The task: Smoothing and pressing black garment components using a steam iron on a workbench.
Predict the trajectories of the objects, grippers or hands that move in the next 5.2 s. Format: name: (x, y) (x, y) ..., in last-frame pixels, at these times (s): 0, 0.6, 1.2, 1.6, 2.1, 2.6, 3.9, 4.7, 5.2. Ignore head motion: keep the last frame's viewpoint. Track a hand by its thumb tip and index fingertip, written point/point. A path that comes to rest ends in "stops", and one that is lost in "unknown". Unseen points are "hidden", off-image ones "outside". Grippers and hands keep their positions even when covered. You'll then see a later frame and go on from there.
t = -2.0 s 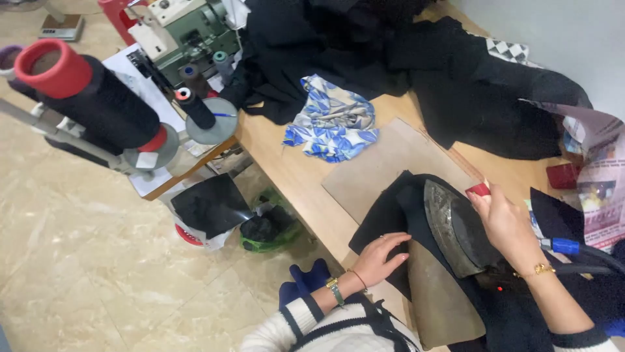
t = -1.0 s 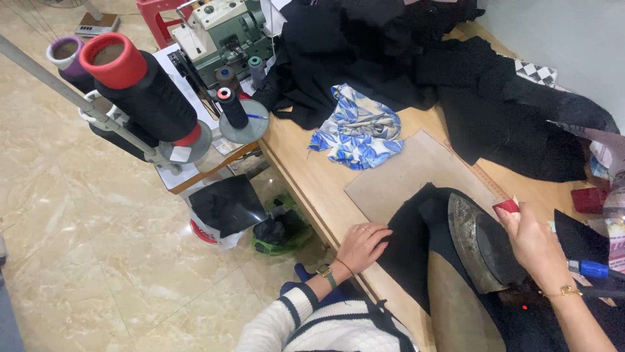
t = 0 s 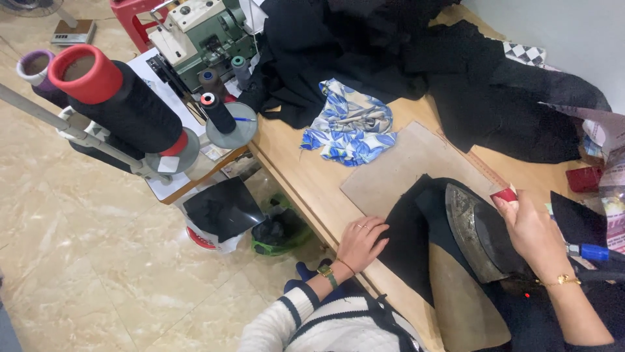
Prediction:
left hand: (387, 238)/(387, 227) (387, 239)/(388, 228) (387, 238)/(387, 227) (386, 238)/(387, 227) (387, 239)/(387, 227) (386, 238)/(386, 227) (386, 239)/(386, 228) (393, 238)/(390, 224) (431, 262)/(428, 240)

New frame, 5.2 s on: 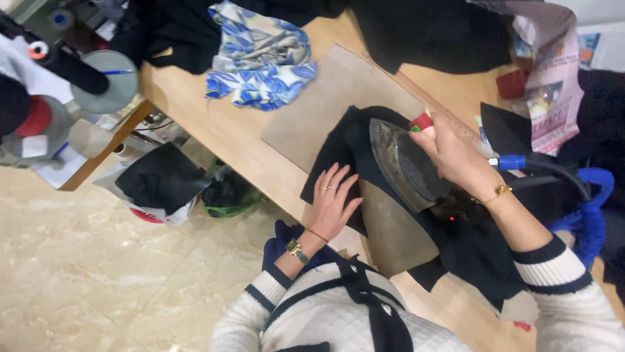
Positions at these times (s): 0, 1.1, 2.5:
steam iron: (415, 171) (431, 197) (416, 162)
left hand: (361, 198)/(357, 176) (380, 197)/(381, 169) (378, 213)/(378, 191)
right hand: (413, 134)/(423, 124) (427, 172)/(441, 155) (413, 123)/(429, 106)

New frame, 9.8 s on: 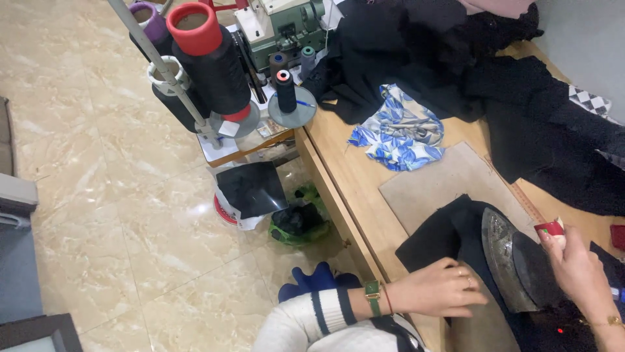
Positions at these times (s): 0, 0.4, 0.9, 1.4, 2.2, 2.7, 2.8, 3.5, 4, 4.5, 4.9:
steam iron: (524, 265) (527, 264) (524, 265) (522, 267) outside outside outside (557, 350) (500, 304) (495, 291) (495, 285)
black garment piece: (527, 324) (527, 324) (527, 324) (527, 324) (527, 324) (527, 324) (529, 321) (514, 312) stops
left hand: (473, 315)/(483, 299) (459, 334)/(475, 317) (460, 339)/(476, 320) (467, 334)/(479, 319) (484, 301)/(512, 298) (498, 335)/(525, 340) (503, 343)/(529, 347) (471, 286)/(479, 262) (444, 272)/(446, 252) (442, 269)/(445, 253) (438, 273)/(442, 260)
right hand: (544, 237)/(558, 225) (546, 236)/(558, 228) (541, 234)/(546, 242) (535, 235)/(532, 226) outside outside outside (571, 351)/(588, 323) (497, 287)/(517, 275) (500, 272)/(523, 271) (504, 264)/(527, 271)

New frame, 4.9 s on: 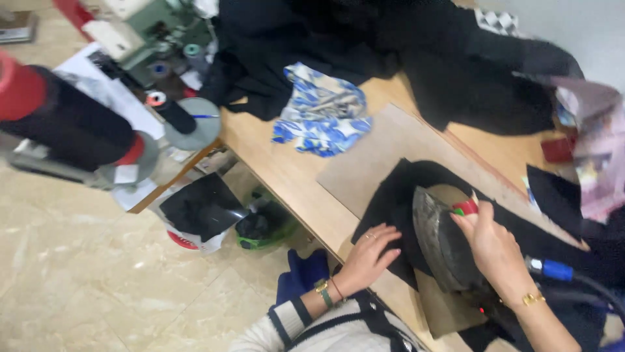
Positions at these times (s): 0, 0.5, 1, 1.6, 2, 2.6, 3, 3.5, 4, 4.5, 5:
steam iron: (451, 244) (453, 242) (457, 233) (456, 231) (457, 232) (455, 237) (455, 238) (453, 239) (453, 240) (455, 242) (458, 243)
left hand: (398, 251)/(399, 235) (390, 288)/(395, 271) (381, 344)/(385, 327) (370, 349)/(375, 333) (359, 323)/(366, 307) (345, 309)/(355, 295) (339, 308)/(349, 294) (337, 308)/(347, 295) (346, 314)/(354, 301) (378, 313)/(383, 304) (436, 303)/(445, 297)
right hand: (454, 222)/(476, 222) (458, 209)/(480, 215) (459, 197)/(479, 195) (460, 195)/(482, 198) (465, 199)/(482, 190) (465, 200)/(483, 199) (463, 202)/(483, 196) (464, 203)/(482, 208) (465, 206)/(479, 209) (462, 213)/(474, 218) (459, 217)/(470, 212)

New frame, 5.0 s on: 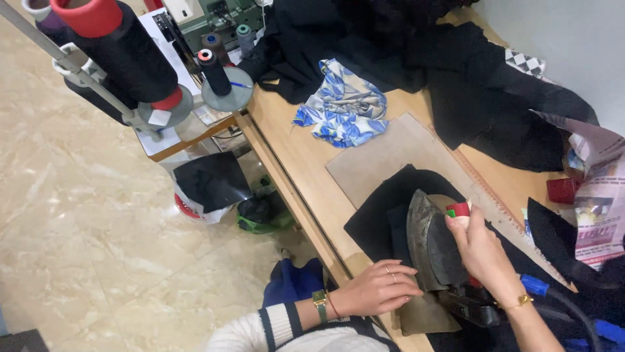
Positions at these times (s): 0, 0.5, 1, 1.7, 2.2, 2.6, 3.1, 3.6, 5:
steam iron: (444, 246) (444, 245) (442, 245) (442, 245) (443, 270) (444, 280) (439, 262) outside outside
black garment piece: (477, 262) (477, 262) (477, 262) (477, 262) (477, 262) (477, 262) (477, 262) (470, 287) (440, 282)
left hand: (411, 297)/(420, 294) (409, 285)/(419, 283) (398, 271)/(406, 270) (391, 265)/(398, 264) (389, 256)/(398, 235) (391, 252)/(398, 233) (397, 220)/(404, 205) (423, 212)/(412, 209) (473, 189)/(474, 185)
right hand: (450, 220)/(461, 220) (451, 218)/(465, 213) (453, 220)/(468, 209) (451, 229)/(460, 223) (452, 258)/(468, 250) (446, 275)/(466, 268) (443, 257)/(460, 245) outside outside

